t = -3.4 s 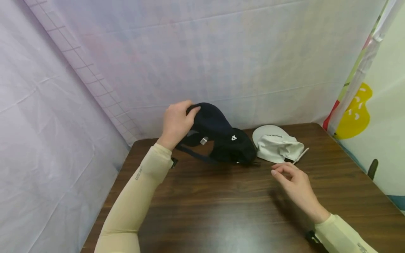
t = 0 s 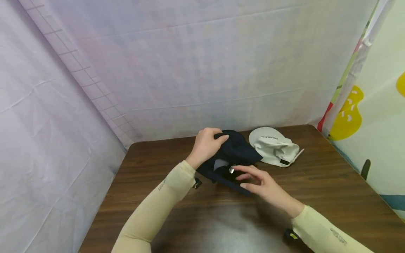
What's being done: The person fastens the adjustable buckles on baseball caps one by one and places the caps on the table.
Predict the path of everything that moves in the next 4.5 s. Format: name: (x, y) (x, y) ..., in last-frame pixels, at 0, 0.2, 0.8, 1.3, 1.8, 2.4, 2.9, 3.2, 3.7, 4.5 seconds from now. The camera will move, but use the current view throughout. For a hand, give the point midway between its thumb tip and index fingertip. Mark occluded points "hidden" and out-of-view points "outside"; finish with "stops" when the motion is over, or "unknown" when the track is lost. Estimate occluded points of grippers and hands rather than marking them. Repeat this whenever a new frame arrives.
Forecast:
navy baseball cap: (230, 153) (231, 153) (228, 156) (226, 157) (225, 155) (221, 144) (222, 142) (221, 142) (222, 141) (231, 147)
left hand: (226, 136) (226, 137) (226, 140) (226, 137) (223, 132) (234, 152) (227, 153) (230, 157) (236, 165) (227, 146)
right hand: (236, 176) (235, 173) (236, 169) (242, 153) (242, 136) (242, 120) (244, 117) (244, 117) (248, 120) (252, 130)

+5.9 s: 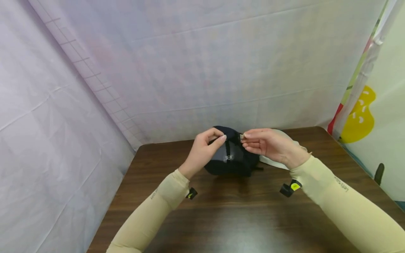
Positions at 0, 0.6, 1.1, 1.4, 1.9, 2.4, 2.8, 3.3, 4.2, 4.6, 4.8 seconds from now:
left hand: (224, 137) (228, 139) (229, 140) (230, 142) (230, 144) stops
right hand: (243, 135) (240, 136) (239, 137) (239, 136) (237, 138) (233, 142) (233, 142) (234, 142) stops

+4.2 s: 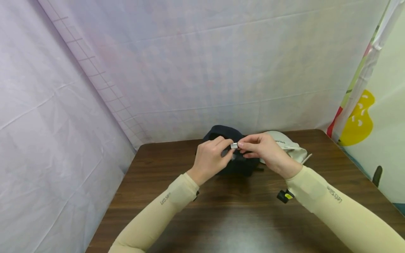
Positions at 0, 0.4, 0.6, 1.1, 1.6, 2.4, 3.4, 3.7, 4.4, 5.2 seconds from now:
right hand: (236, 143) (238, 143) (238, 143) (239, 144) (241, 144) (245, 145) (247, 145) stops

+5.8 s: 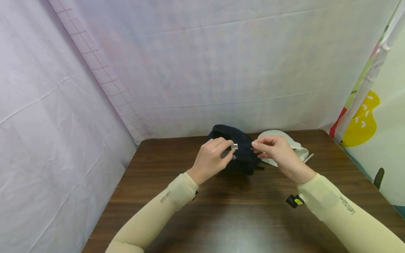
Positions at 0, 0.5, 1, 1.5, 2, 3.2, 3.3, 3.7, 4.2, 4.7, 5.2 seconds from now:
navy baseball cap: (234, 148) (234, 148) (233, 149) (234, 149) (234, 149) (233, 153) (233, 153) (234, 154) (234, 154) (233, 157) (235, 158)
left hand: (232, 148) (232, 148) (231, 148) (231, 148) (229, 148) (231, 150) (231, 150) (231, 149) (234, 147) (237, 149) (233, 140)
right hand: (250, 144) (251, 144) (252, 144) (252, 145) (252, 144) (250, 147) (250, 147) (251, 149) (245, 151) stops

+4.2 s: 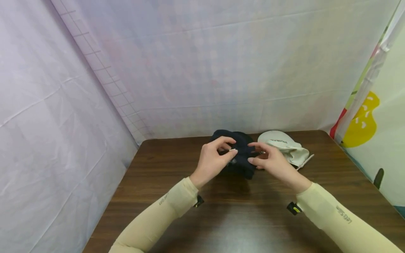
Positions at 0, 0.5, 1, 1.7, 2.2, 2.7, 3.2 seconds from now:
left hand: (234, 146) (238, 149) (233, 139) (235, 144) (237, 146) (226, 135) unknown

